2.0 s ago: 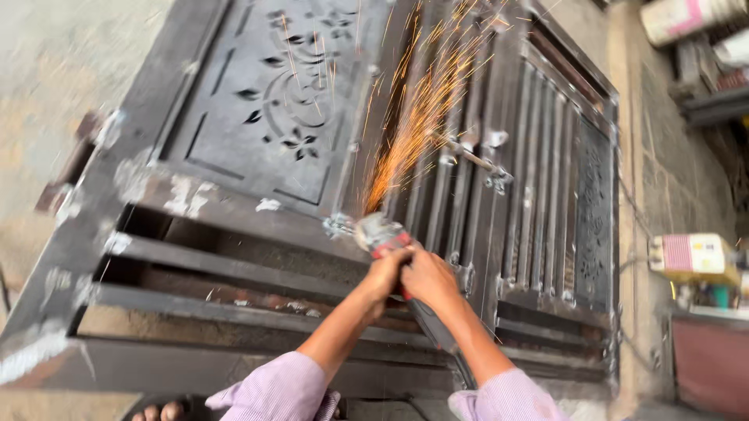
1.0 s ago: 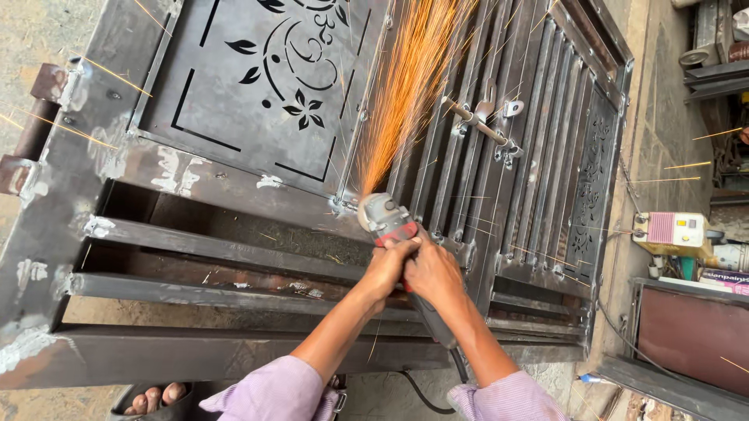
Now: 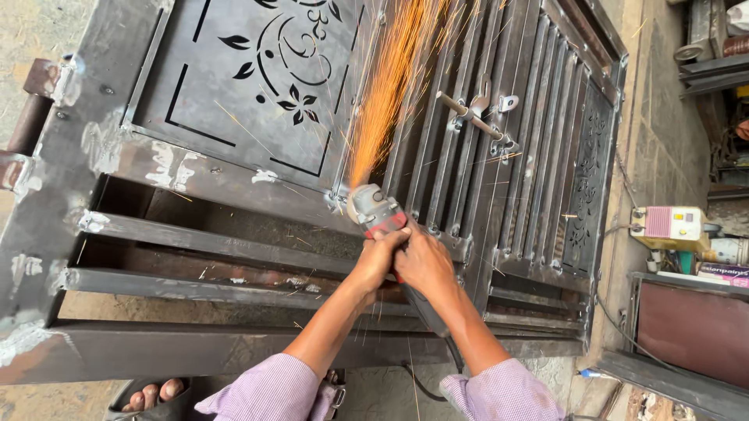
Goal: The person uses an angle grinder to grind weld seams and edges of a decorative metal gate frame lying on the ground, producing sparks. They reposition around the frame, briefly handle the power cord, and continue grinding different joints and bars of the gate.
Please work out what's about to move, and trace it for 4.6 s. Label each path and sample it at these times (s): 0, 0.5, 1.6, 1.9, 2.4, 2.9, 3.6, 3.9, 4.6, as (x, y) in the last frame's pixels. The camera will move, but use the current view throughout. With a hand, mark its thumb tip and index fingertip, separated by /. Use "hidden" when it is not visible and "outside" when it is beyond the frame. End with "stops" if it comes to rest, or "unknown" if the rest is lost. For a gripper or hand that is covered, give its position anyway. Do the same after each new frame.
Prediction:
red and grey corded angle grinder: (386, 225) (386, 224) (381, 218) (382, 220) (377, 212) (377, 222) (373, 218) (373, 220) (372, 213)
left hand: (407, 226)/(412, 230) (403, 231)/(406, 230) (397, 225)/(398, 229) (397, 227)/(397, 229) (393, 220)/(383, 213) (394, 228)/(378, 218) (390, 222)/(375, 209) stops
right hand: (397, 242)/(401, 213) (396, 241)/(400, 212) (377, 231)/(390, 209) (378, 233)/(393, 206) (379, 226)/(394, 188) (377, 236)/(398, 197) stops

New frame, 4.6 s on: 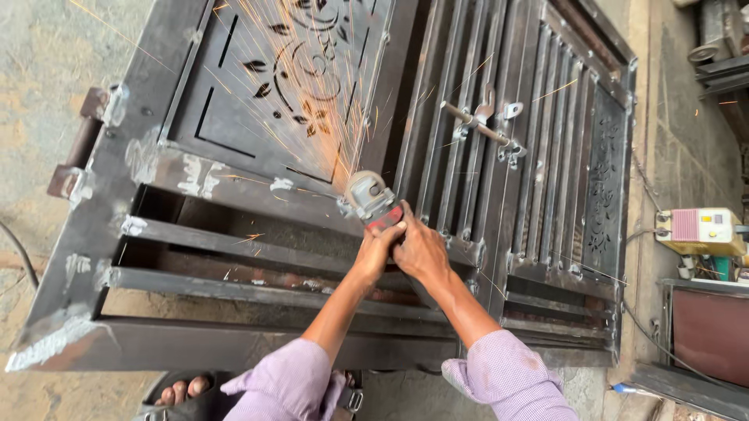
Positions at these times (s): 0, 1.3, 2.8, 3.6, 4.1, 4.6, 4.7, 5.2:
red and grey corded angle grinder: (384, 219) (387, 225) (411, 229) (414, 233) (402, 225) (392, 224) (399, 225) (400, 225)
left hand: (398, 223)/(390, 215) (402, 230)/(405, 236) (428, 234)/(430, 246) (431, 234)/(433, 242) (422, 229)/(424, 243) (409, 229)/(413, 231) (414, 231)/(418, 235) (413, 235)/(416, 240)
right hand: (396, 239)/(405, 199) (394, 244)/(401, 217) (418, 247)/(422, 225) (419, 246)/(423, 231) (410, 239)/(414, 216) (401, 241)/(408, 215) stops

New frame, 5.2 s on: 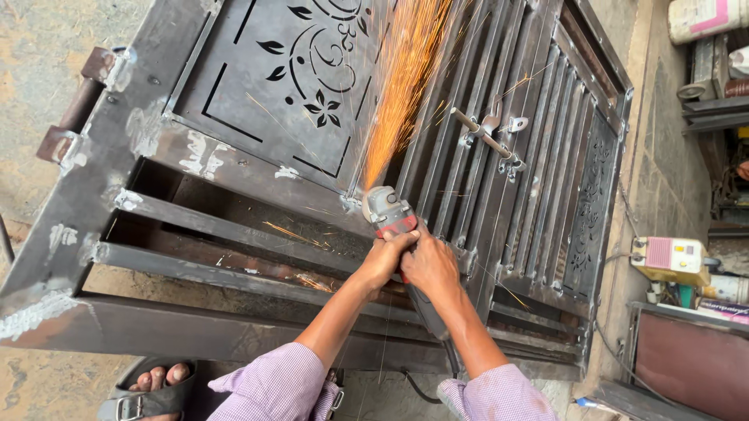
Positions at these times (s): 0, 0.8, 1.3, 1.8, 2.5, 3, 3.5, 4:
left hand: (409, 237)/(410, 242) (406, 232)/(408, 240) (401, 226)/(404, 230) (404, 231)/(408, 230) (411, 230)/(404, 218) (405, 232)/(398, 222) (409, 231)/(401, 221) (407, 231)/(399, 227)
right hand: (399, 240)/(410, 217) (388, 234)/(403, 216) (386, 231)/(397, 210) (390, 237)/(405, 207) (402, 240)/(417, 200) (401, 239)/(415, 197) (397, 236)/(415, 197) (392, 235)/(414, 197)

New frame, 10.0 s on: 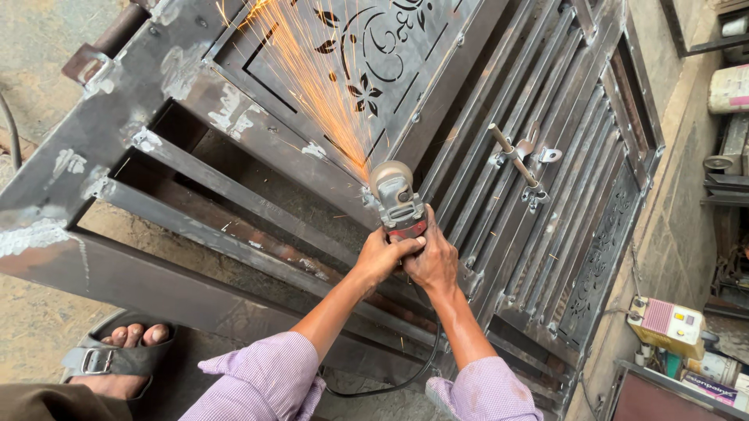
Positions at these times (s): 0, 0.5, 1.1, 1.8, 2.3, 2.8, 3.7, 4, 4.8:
red and grey corded angle grinder: (406, 228) (404, 231) (409, 237) (407, 240) (412, 245) (409, 238) (416, 237) (406, 228) (434, 253)
left hand: (420, 241)/(410, 231) (419, 241)/(411, 232) (419, 253)/(413, 259) (416, 255)/(404, 261) (425, 259)/(413, 268) (417, 254)/(409, 264) (427, 250)/(409, 260) (416, 242)/(400, 255) (446, 266)/(428, 288)
right hand: (397, 237)/(431, 202) (396, 240)/(429, 204) (410, 260)/(430, 228) (405, 256)/(425, 233) (406, 254)/(427, 242) (409, 260)/(426, 232) (418, 256)/(429, 236) (404, 243)/(420, 224) (432, 269)/(448, 263)

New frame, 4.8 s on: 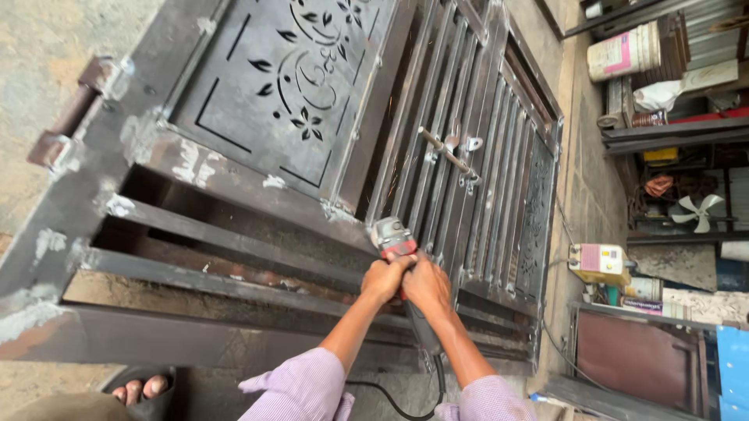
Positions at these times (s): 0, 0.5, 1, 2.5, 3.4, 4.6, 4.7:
left hand: (412, 257)/(401, 279) (415, 255)/(394, 268) (405, 252)/(396, 261) (415, 250)/(407, 265) stops
right hand: (401, 262)/(413, 254) (402, 263)/(410, 252) (400, 263)/(406, 240) (402, 255)/(408, 251) (406, 256)/(410, 251) (398, 257)/(404, 238) (398, 255)/(407, 242)

